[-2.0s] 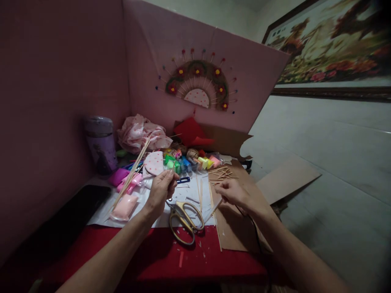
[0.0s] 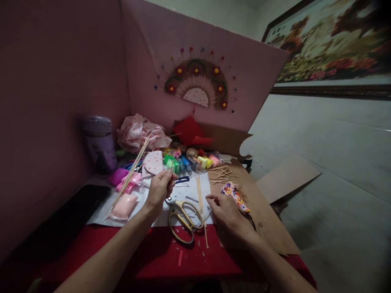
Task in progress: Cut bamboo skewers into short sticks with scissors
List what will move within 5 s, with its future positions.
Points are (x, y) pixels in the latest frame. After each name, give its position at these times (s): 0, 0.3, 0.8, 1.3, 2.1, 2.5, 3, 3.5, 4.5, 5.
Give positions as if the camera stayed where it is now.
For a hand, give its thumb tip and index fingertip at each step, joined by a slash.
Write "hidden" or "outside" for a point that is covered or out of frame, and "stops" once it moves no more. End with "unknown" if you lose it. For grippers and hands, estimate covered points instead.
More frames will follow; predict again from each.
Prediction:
gold-handled scissors: (183, 217) (179, 215) (182, 208) (191, 179) (197, 183) (199, 182) (198, 181) stops
long bamboo skewer: hidden hidden hidden hidden hidden hidden hidden (165, 141) (173, 146) (156, 156)
left hand: (173, 170)/(175, 178) (173, 169)/(175, 178) (162, 165)/(166, 172) (162, 166)/(164, 169) (172, 169)/(172, 172) (142, 171)/(143, 170) (139, 167)/(139, 168) (165, 149)/(164, 154) (182, 164)/(183, 174) (174, 163)/(179, 170)
right hand: (209, 200)/(204, 204) (187, 219)/(186, 217) (189, 217)/(187, 203) (186, 187)/(187, 175) (190, 186)/(195, 177) (191, 184)/(196, 176) (189, 186)/(194, 176) (190, 186)/(195, 176) (188, 187)/(193, 177) (188, 189)/(192, 177)

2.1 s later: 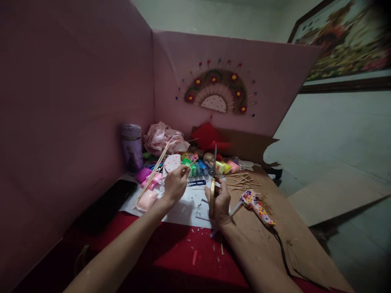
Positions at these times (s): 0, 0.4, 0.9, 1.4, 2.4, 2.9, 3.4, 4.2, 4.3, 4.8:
gold-handled scissors: (213, 183) (215, 183) (212, 182) (213, 182) (213, 182) (211, 181) (208, 182) (204, 184) (205, 184) (212, 183)
long bamboo skewer: hidden hidden hidden (184, 143) (191, 148) (176, 157) (174, 160) (179, 158) (181, 158) (191, 163)
left hand: (189, 169)/(189, 172) (163, 170)/(164, 170) (161, 166)/(161, 168) (183, 150)/(182, 154) (199, 165)/(200, 175) (192, 164)/(196, 171) (192, 165)/(200, 169) (194, 167)/(200, 173) (195, 168)/(200, 174) (195, 169)/(198, 177)
right hand: (207, 187)/(212, 179) (207, 185)/(213, 178) (206, 187)/(211, 178) (206, 187)/(211, 178) (204, 188)/(209, 178) (204, 189)/(209, 179) (201, 192)/(206, 180) (195, 195)/(202, 182) (195, 194)/(203, 182) (201, 190)/(207, 182)

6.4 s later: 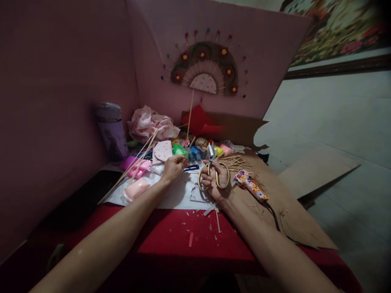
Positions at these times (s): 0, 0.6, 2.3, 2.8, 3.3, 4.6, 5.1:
long bamboo skewer: (189, 126) (184, 133) (188, 134) (186, 138) (185, 138) (188, 131) (196, 133)
left hand: (190, 159)/(188, 163) (188, 163)/(186, 166) (189, 168)/(189, 170) (191, 168)/(189, 172) (191, 168)/(188, 171) (194, 169)/(194, 172) (195, 172)/(194, 175)
right hand: (215, 157)/(208, 162) (214, 157)/(205, 162) (213, 158)/(204, 163) (213, 158)/(204, 163) (212, 158)/(204, 163) (206, 163)/(204, 164) (206, 163)/(204, 164)

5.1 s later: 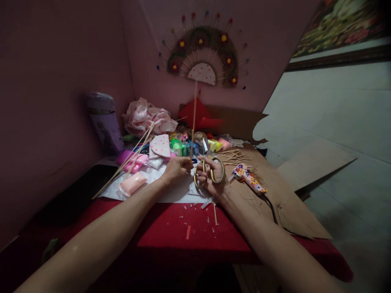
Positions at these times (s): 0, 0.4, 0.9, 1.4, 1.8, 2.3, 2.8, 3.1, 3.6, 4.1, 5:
gold-handled scissors: (208, 164) (209, 164) (209, 165) (213, 163) (212, 163) (206, 160) (201, 162) (202, 160) (202, 162) (199, 164) (196, 162)
long bamboo skewer: (194, 126) (175, 125) (172, 126) (190, 140) (202, 158) (196, 160) (192, 161) (186, 162) (171, 156) (173, 146) (177, 147)
left hand: (192, 166)/(192, 170) (193, 159)/(191, 163) (194, 154)/(191, 158) (199, 167)/(195, 170) (203, 183)/(194, 185) (198, 157)/(198, 159) (197, 153)/(196, 159) (192, 150)/(191, 154) (181, 146)/(178, 151) stops
right hand: (204, 157)/(201, 158) (202, 163)/(203, 158) (199, 163)/(202, 158) (200, 161)/(207, 154) (199, 161)/(204, 154) (192, 166)/(199, 157) (187, 171)/(194, 159) (197, 161)/(195, 156) (205, 158)/(192, 161) (195, 166)/(189, 163) (195, 165)/(191, 164)

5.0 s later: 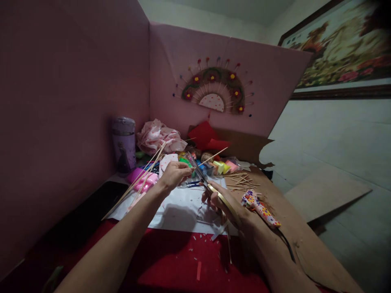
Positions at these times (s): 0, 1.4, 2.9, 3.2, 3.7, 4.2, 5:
left hand: (196, 169)/(191, 177) (192, 169)/(185, 178) (193, 172)/(187, 177) (191, 169)/(191, 176) (190, 178)/(183, 177) (193, 169)/(192, 176) (196, 168)/(194, 175)
right hand: (211, 193)/(203, 189) (203, 195)/(199, 187) (196, 201)/(198, 191) (199, 196)/(199, 188) (196, 203)/(197, 190) (198, 197)/(200, 188) (198, 197)/(200, 189)

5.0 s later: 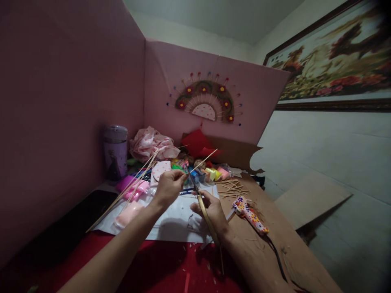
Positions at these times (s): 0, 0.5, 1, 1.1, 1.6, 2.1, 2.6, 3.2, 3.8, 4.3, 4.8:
gold-handled scissors: (200, 200) (197, 202) (198, 201) (196, 200) (186, 214) (193, 217) stops
long bamboo skewer: (181, 178) (179, 182) (177, 181) (169, 176) (183, 179) (192, 187) (197, 189) (196, 191) (160, 201) stops
left hand: (188, 176)/(185, 183) (185, 183)/(179, 185) (187, 175)/(179, 181) (180, 167)/(175, 175) (189, 176)/(187, 187) (196, 187)/(191, 193) (196, 190)/(194, 195) (197, 194)/(192, 197) (198, 196)/(192, 201) (196, 188)/(191, 195) (196, 188)/(194, 193)
right hand: (189, 205)/(192, 197) (186, 211)/(189, 197) (186, 207)/(190, 196) (187, 206)/(191, 195) (189, 218)/(184, 201) (212, 191)/(207, 181) (207, 192)/(203, 188) (204, 193)/(202, 192) (204, 196)/(203, 200) (200, 197)/(198, 197) (219, 188)/(215, 189)

